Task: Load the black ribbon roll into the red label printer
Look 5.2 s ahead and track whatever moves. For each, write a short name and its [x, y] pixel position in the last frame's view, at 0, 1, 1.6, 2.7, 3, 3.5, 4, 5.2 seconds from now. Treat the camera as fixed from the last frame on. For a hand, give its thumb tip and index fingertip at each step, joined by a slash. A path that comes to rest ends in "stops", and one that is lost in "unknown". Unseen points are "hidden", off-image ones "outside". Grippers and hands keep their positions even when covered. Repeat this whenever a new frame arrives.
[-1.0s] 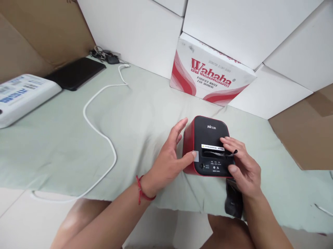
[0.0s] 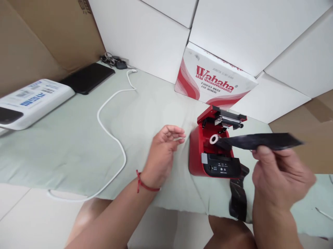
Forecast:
black ribbon roll with thin core: [224, 142] [179, 157] stops
black ribbon roll with thick white core: [238, 187] [238, 187] [249, 182] [212, 151] [212, 149] [233, 165] [233, 165] [216, 153]
left hand: [180, 145]/[180, 134] [156, 135]/[153, 132] [175, 139]/[174, 136] [218, 182]/[228, 180] [221, 185]/[232, 185] [212, 170]/[221, 144] [201, 151]/[212, 147] [205, 156]/[203, 127]

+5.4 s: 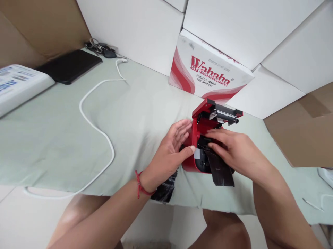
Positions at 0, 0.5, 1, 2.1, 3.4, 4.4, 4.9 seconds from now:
red label printer with black lid: [207, 140] [207, 140] [207, 140] [207, 140] hidden [212, 145] [212, 145]
black ribbon roll with thin core: [165, 188] [165, 188] [172, 151] [214, 162] [208, 149] [220, 151] [218, 157]
black ribbon roll with thick white core: [209, 145] [212, 137] [246, 165] [227, 192] stops
left hand: [196, 147]/[192, 123] [171, 132]/[171, 128] [164, 150]/[172, 144] [210, 169]/[202, 158] [214, 180]/[225, 180] [198, 149]/[202, 131] [201, 150]/[193, 114]
right hand: [211, 143]/[203, 138] [211, 140]/[207, 134] [245, 167]/[245, 163] [218, 166]/[210, 150] unknown

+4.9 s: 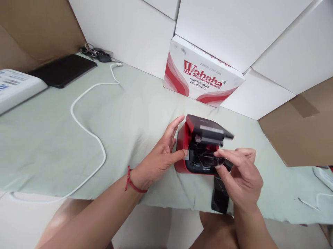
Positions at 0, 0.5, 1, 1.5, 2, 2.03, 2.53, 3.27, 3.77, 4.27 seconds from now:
black ribbon roll with thin core: [209, 158] [202, 143] [177, 154] [163, 152] [163, 142] stops
black ribbon roll with thick white core: [220, 194] [220, 194] [220, 194] [220, 194] [220, 194] [220, 194] [223, 181] [205, 141] [195, 145] [193, 146]
left hand: [192, 151]/[184, 115] [181, 148]/[181, 129] [126, 136]/[121, 133] [129, 128]/[119, 127] [127, 133]/[119, 128] [127, 134]/[120, 128] [137, 136]/[135, 130] [189, 187]/[208, 179] [198, 177]/[209, 174] [200, 181]/[212, 180]
right hand: [215, 161]/[221, 148] [228, 141]/[229, 138] [208, 120]/[209, 122] [182, 139]/[173, 136] [229, 173]/[221, 167] [239, 166]/[234, 159] [222, 164]/[220, 157] [207, 143]/[199, 136] [203, 141]/[197, 139] [236, 125]/[226, 115]

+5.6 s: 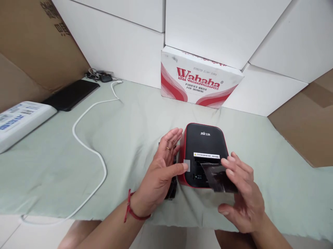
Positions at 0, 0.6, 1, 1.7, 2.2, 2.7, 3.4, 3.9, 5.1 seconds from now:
black ribbon roll with thin core: [172, 190] [172, 190] [172, 190] [161, 143] [165, 191] [210, 193] [206, 150] [202, 155] [212, 158]
black ribbon roll with thick white core: [217, 176] [202, 154] [201, 154] [246, 158] [234, 206] stops
left hand: [186, 163]/[180, 131] [186, 164]/[180, 128] [169, 147]/[175, 135] [163, 143]/[164, 137] [150, 213]/[177, 170] [208, 216]/[202, 167] [203, 187]/[215, 180] [206, 194]/[220, 190] [189, 161]/[201, 144]
right hand: [220, 206]/[227, 170] [221, 191]/[210, 180] [221, 167]/[212, 160] [291, 149]/[295, 145] [283, 244]/[259, 212] [209, 203]/[193, 178] [211, 149]/[202, 142] [253, 124]/[242, 118] [230, 165]/[217, 156]

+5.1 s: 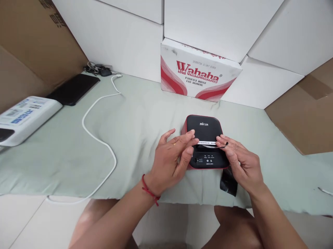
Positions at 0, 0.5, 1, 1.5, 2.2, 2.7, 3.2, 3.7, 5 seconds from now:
black ribbon roll with thin core: [211, 147] [211, 147] [210, 158] [206, 143] [187, 160] [169, 151] [163, 155] stops
black ribbon roll with thick white core: [229, 182] [229, 182] [229, 182] [229, 182] [229, 182] [233, 152] [237, 158] [225, 154] [201, 148]
left hand: [191, 149]/[201, 133] [191, 149]/[187, 120] [190, 152]/[192, 109] [192, 149]/[184, 131] [184, 140]/[182, 138] [168, 139]/[163, 138] [208, 173]/[212, 152] [203, 169]/[211, 159] [198, 179]/[214, 180]
right hand: [227, 152]/[216, 145] [219, 154]/[229, 128] [221, 159]/[207, 158] [221, 146]/[215, 140] [179, 217]/[154, 223] [233, 149]/[231, 143] [236, 158]/[230, 151] [228, 161]/[216, 146] [233, 113]/[226, 104]

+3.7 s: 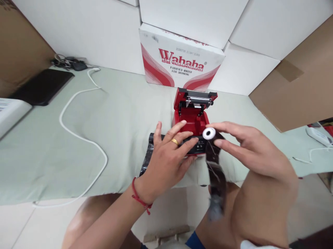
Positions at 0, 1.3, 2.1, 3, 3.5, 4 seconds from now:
red label printer with black lid: [193, 123] [193, 124] [195, 130] [193, 131] [193, 126] [193, 126]
black ribbon roll with thick white core: [213, 137] [191, 134] [207, 141] [199, 135] [193, 123] [222, 122]
left hand: [193, 152]/[200, 142] [189, 161]/[203, 158] [180, 135]/[191, 132] [181, 136]/[169, 102] [161, 132]/[159, 116] [156, 137]/[156, 135]
right hand: [215, 140]/[203, 129] [217, 97]/[211, 90] [215, 129]/[203, 128] [207, 135]/[200, 132] [220, 113]/[217, 122] [239, 124]/[238, 120]

